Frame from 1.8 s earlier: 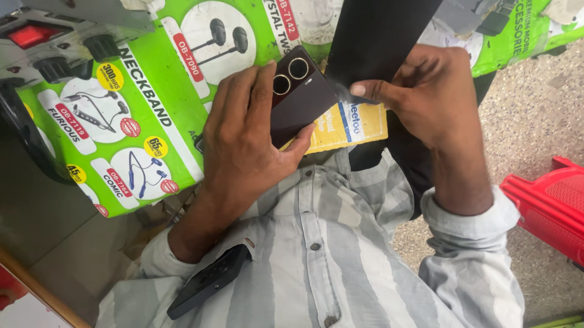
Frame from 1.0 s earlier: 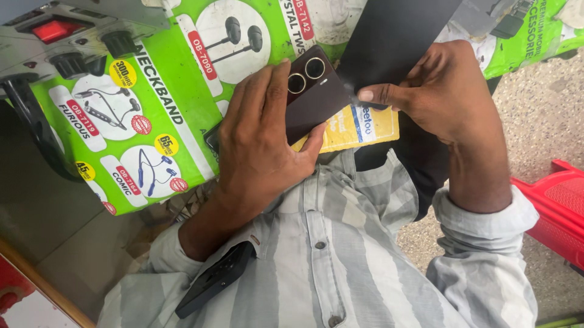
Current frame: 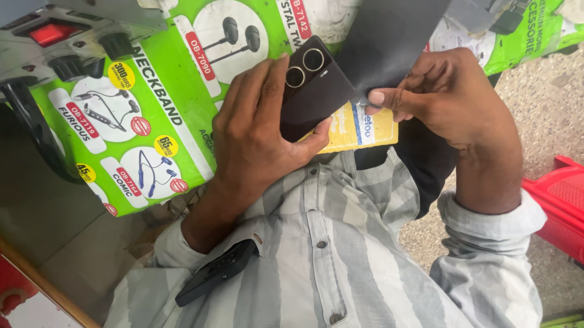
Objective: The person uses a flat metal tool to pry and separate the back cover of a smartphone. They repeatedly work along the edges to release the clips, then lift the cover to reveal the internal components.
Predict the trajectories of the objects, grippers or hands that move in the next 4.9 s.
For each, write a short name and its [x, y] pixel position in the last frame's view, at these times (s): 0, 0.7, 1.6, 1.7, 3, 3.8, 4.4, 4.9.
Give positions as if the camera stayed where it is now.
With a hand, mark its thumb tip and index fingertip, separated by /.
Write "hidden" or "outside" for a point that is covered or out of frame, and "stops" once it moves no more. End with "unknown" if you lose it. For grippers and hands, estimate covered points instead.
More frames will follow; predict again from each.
dark maroon phone back cover: [301, 98] [303, 99] [302, 99] [302, 100] [278, 108] [279, 107] stops
smartphone body: [287, 102] [290, 104] [289, 103] [288, 104] [270, 107] stops
flat black prying sheet: [392, 35] [390, 33] [409, 34] [407, 39] [418, 37] [415, 40] [418, 37] [431, 38]
left hand: [320, 114]/[285, 56] [321, 115]/[286, 54] [319, 113]/[286, 54] [320, 114]/[287, 52] [288, 137]/[247, 86] [289, 136]/[248, 85] stops
right hand: [376, 98]/[395, 102] [369, 95]/[384, 105] [364, 98]/[372, 85] [362, 100]/[373, 93] [363, 100]/[368, 94] [357, 107]/[360, 95] [353, 107]/[357, 95] [378, 92]/[383, 83]

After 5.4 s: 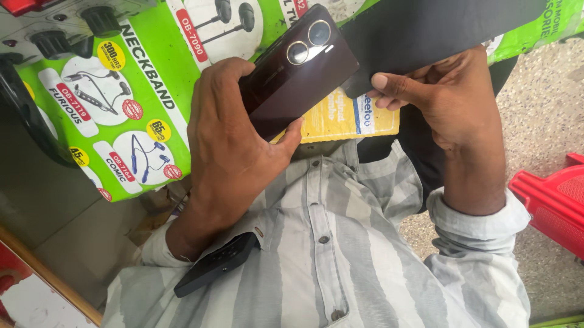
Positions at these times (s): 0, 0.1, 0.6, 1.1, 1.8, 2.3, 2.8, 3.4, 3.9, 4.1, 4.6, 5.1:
dark maroon phone back cover: [283, 84] [284, 86] [291, 89] [291, 93] [294, 89] [294, 103] [304, 125] [295, 131] [290, 137] [289, 136] [284, 133] [289, 154]
smartphone body: [276, 82] [276, 81] [270, 68] [276, 68] [271, 67] [278, 77] [282, 72] [280, 73] [277, 72] [275, 70] [271, 70] [269, 73]
flat black prying sheet: [436, 27] [436, 28] [437, 24] [440, 26] [467, 18] outside stops
left hand: [295, 115]/[249, 69] [296, 117]/[249, 68] [296, 122]/[254, 83] [295, 117]/[252, 95] [270, 101]/[243, 95] [271, 114]/[253, 102] [276, 147]/[271, 136] [274, 167]/[273, 151] [274, 176]/[272, 164] [275, 176]/[272, 168] [274, 176]/[272, 170] [278, 190]/[274, 183]
right hand: [378, 81]/[385, 72] [378, 81]/[384, 73] [380, 79]/[389, 72] [381, 80]/[388, 74] [432, 49]/[430, 53] [433, 35]/[429, 47] [350, 97]/[353, 81] [347, 94]/[348, 77] [345, 88]/[345, 71] [345, 86]/[347, 69] [339, 83]/[341, 66] [337, 85]/[339, 69]

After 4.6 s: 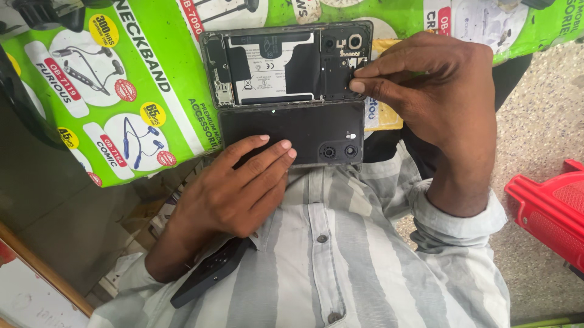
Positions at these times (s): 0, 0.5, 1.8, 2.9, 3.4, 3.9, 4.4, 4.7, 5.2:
dark maroon phone back cover: [294, 133] [298, 157] [465, 104] [488, 117] [464, 91] [465, 94] [454, 90] [463, 105] [574, 120]
smartphone body: [287, 66] [282, 68] [409, 191] [409, 191] [409, 191] [409, 191] [409, 191] [409, 191] [396, 162]
left hand: [280, 179]/[278, 173] [283, 195]/[280, 188] [379, 125]/[380, 109] [404, 129]/[408, 113] [404, 116]/[403, 100] [417, 125]/[411, 110] [419, 127]/[411, 107] [424, 135]/[417, 114] [354, 161]/[377, 104]
right hand: [358, 83]/[363, 64] [356, 84]/[360, 67] outside outside outside [461, 145]/[458, 122] [458, 142]/[448, 130] [452, 149]/[449, 140] [529, 158]/[555, 161]

